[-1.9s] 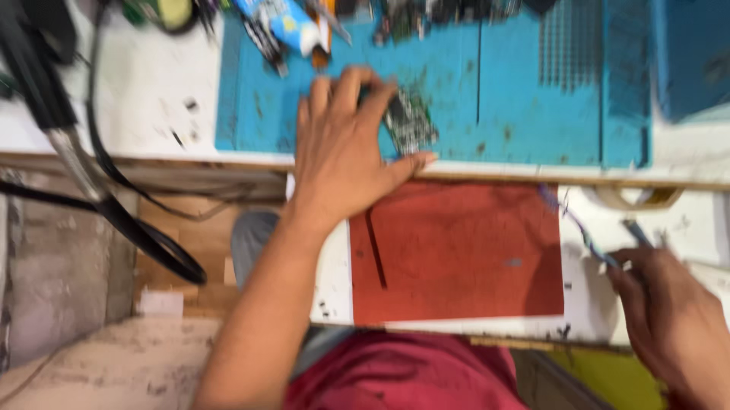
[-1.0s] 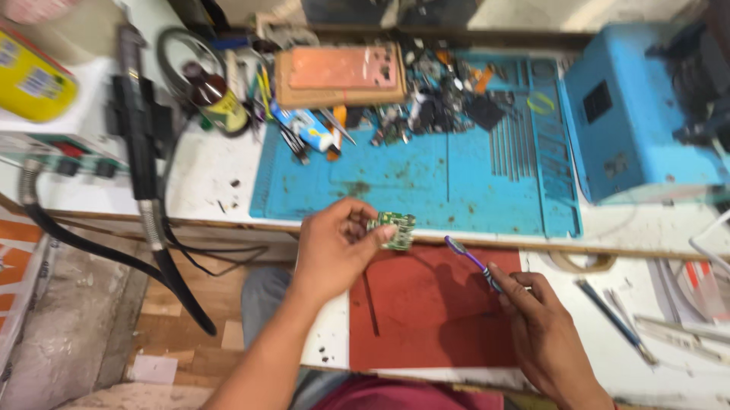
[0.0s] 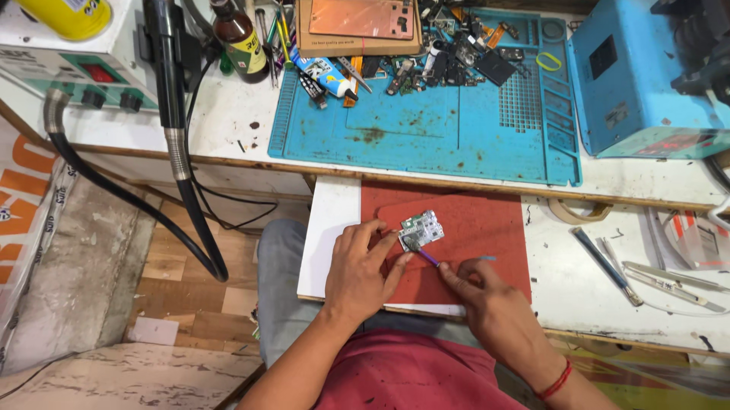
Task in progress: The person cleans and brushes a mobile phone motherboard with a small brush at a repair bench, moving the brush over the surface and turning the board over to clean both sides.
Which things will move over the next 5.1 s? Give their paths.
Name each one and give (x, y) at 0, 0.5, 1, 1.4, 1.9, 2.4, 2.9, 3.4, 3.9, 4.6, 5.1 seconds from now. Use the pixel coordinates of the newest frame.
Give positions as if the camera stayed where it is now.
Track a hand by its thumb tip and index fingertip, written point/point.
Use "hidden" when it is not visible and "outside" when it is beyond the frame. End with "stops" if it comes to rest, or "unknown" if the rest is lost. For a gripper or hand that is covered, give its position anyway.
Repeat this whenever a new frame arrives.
purple toothbrush: (435, 263) (439, 262) (430, 266) (419, 254) (440, 256) (431, 261) (429, 263) (440, 247) (436, 243) (457, 247) (435, 262)
left hand: (407, 259)/(395, 235) (404, 263)/(393, 235) (401, 266)/(390, 229) (402, 270)/(391, 237) (402, 261)/(391, 232) (399, 263)/(401, 251) (409, 274)/(401, 251) (408, 276)/(400, 254) (404, 276)/(398, 255) (406, 261)/(400, 225) (406, 255)/(395, 224)
right hand: (470, 292)/(446, 262) (464, 291)/(442, 262) (457, 296)/(432, 260) (449, 294)/(427, 264) (466, 293)/(443, 261) (454, 290)/(430, 257) (463, 294)/(440, 256) (462, 281)/(442, 251) (459, 289)/(434, 254) (481, 297)/(457, 259) (468, 298)/(443, 263)

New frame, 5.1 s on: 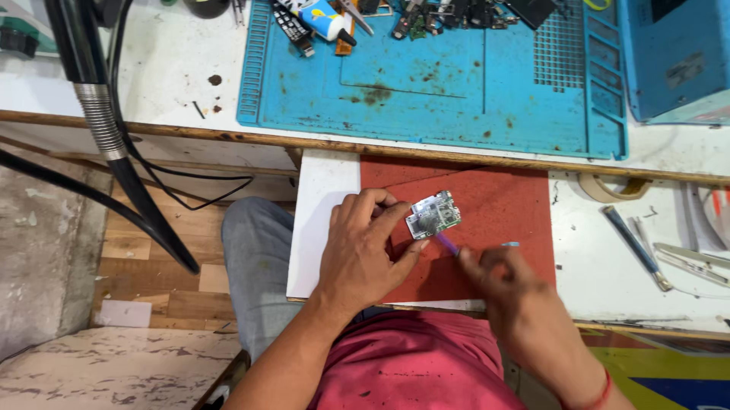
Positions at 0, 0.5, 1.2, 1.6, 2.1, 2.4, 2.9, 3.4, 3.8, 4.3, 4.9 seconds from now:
small green phone motherboard: (432, 215) (435, 211) (433, 209) (434, 212) (430, 221) (431, 219) (432, 219) (432, 216) (433, 215) (434, 219) (426, 229)
purple toothbrush: (453, 248) (436, 224) (466, 225) (454, 247) (467, 233) (464, 233) (442, 249) (467, 231) (456, 237) (450, 228) (466, 236)
left hand: (423, 246)/(409, 207) (418, 244)/(401, 198) (418, 245)/(405, 213) (427, 251)/(407, 202) (429, 258)/(413, 208) (429, 256)/(410, 206) (431, 260)/(408, 190) (439, 265)/(407, 196) (437, 268)/(412, 204) (434, 257)/(407, 199) (414, 229)/(414, 194)
right hand: (493, 290)/(464, 250) (481, 286)/(453, 246) (492, 276)/(467, 238) (491, 281)/(467, 245) (496, 283)/(466, 240) (498, 282)/(470, 240) (483, 307)/(455, 266) (493, 285)/(467, 242) (491, 271)/(466, 239) (488, 286)/(452, 244) (499, 275)/(478, 242)

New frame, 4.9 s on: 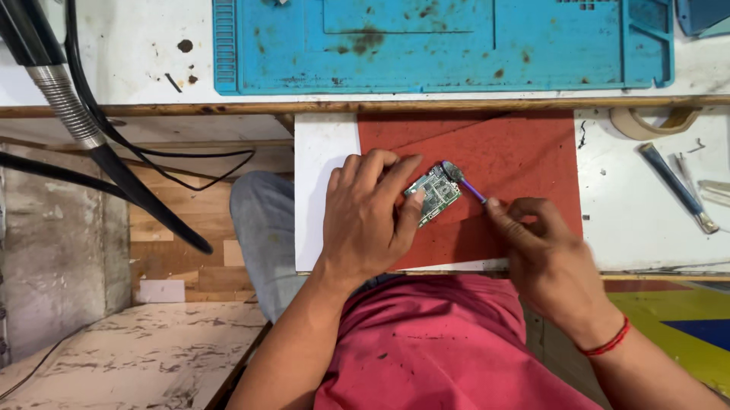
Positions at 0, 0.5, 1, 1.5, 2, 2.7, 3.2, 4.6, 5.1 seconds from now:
small green phone motherboard: (432, 194) (437, 179) (437, 189) (434, 185) (434, 179) (433, 189) (434, 183) (437, 193) (437, 193)
purple toothbrush: (479, 197) (505, 202) (466, 207) (465, 205) (467, 199) (471, 188) (456, 214) (455, 206) (452, 200)
left hand: (419, 195)/(416, 157) (462, 180)/(445, 161) (462, 218)/(406, 171) (455, 212)/(409, 165) (443, 217)/(419, 165) (437, 217)/(412, 164) (434, 218)/(408, 161) (505, 382)/(485, 330) (513, 400)/(492, 342)
right hand: (518, 237)/(491, 203) (524, 234)/(517, 207) (508, 244)/(479, 207) (517, 236)/(479, 206) (513, 236)/(479, 206) (512, 241)/(472, 202) (510, 243)/(471, 210) (481, 229)/(460, 204) (475, 220)/(451, 197)

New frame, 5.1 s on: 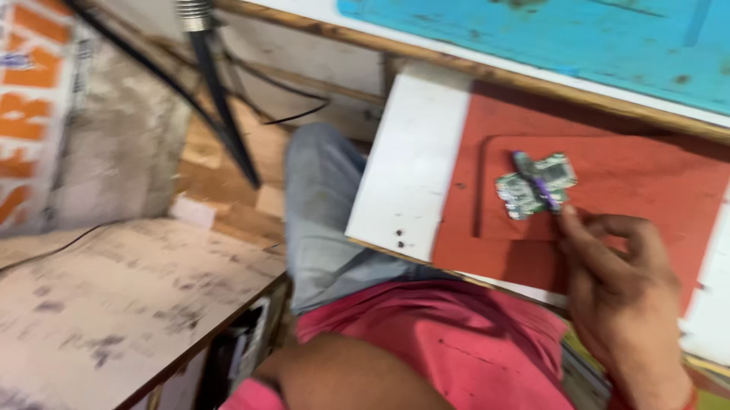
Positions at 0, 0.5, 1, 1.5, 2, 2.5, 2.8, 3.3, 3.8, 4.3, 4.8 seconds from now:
purple toothbrush: (551, 202) (545, 154) (548, 183) (570, 202) (563, 235) (540, 234) (584, 214) (584, 196) (559, 216) (540, 236) (567, 218)
left hand: outside/(555, 373) outside/(540, 375) outside/(570, 372) (545, 233)/(525, 171) (538, 221)/(520, 168) (529, 219)/(512, 162) (525, 222)/(510, 169) (524, 226)/(503, 154) (524, 225)/(508, 169) stops
right hand: (570, 232)/(553, 197) (573, 214)/(560, 175) (568, 236)/(559, 200) (605, 288)/(580, 221) (608, 304)/(584, 229) (595, 294)/(572, 221) (605, 277)/(595, 211) (609, 278)/(584, 208) (593, 277)/(573, 221) (604, 287)/(570, 220) (608, 278)/(591, 217)

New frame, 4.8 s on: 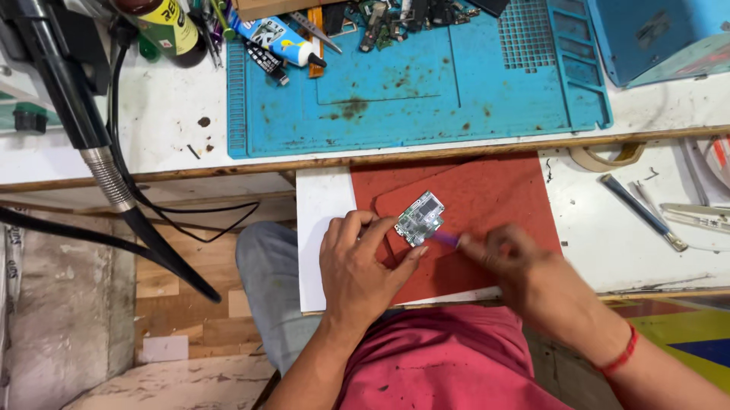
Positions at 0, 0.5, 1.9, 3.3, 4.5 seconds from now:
purple toothbrush: (452, 240) (451, 239) (459, 221) (441, 249) (438, 256)
right hand: (496, 271)/(464, 235) (495, 268)/(464, 226) (496, 261)/(463, 223) (489, 278)/(453, 245) (494, 282)/(450, 241)

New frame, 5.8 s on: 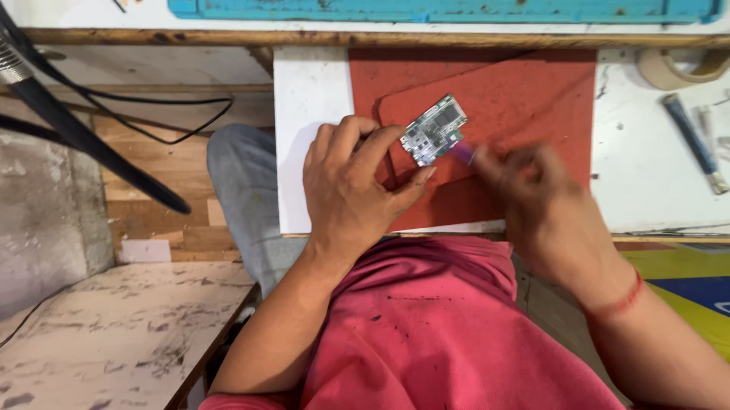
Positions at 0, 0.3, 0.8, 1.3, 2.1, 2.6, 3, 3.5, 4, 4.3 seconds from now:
small green phone motherboard: (433, 130) (424, 143) (430, 139) (432, 141) (432, 133) (428, 131) (429, 131) (433, 124) (437, 127) (439, 114)
purple toothbrush: (467, 155) (479, 131) (486, 142) (481, 137) (454, 176) (458, 169) (476, 135) (474, 131) (467, 166) (475, 159)
left hand: (422, 179)/(399, 141) (422, 180)/(391, 129) (427, 178)/(401, 142) (430, 179)/(403, 143) (426, 176)/(398, 137) (425, 174)/(397, 135) (427, 171)/(399, 133) (432, 170)/(398, 124) (434, 171)/(404, 127) (443, 168)/(412, 114)
right hand: (506, 191)/(479, 152) (510, 183)/(481, 142) (521, 210)/(485, 158) (517, 196)/(478, 152) (511, 207)/(473, 166) (514, 207)/(475, 167) (525, 198)/(479, 148) (509, 199)/(479, 141) (520, 201)/(484, 157) (526, 202)/(489, 152)

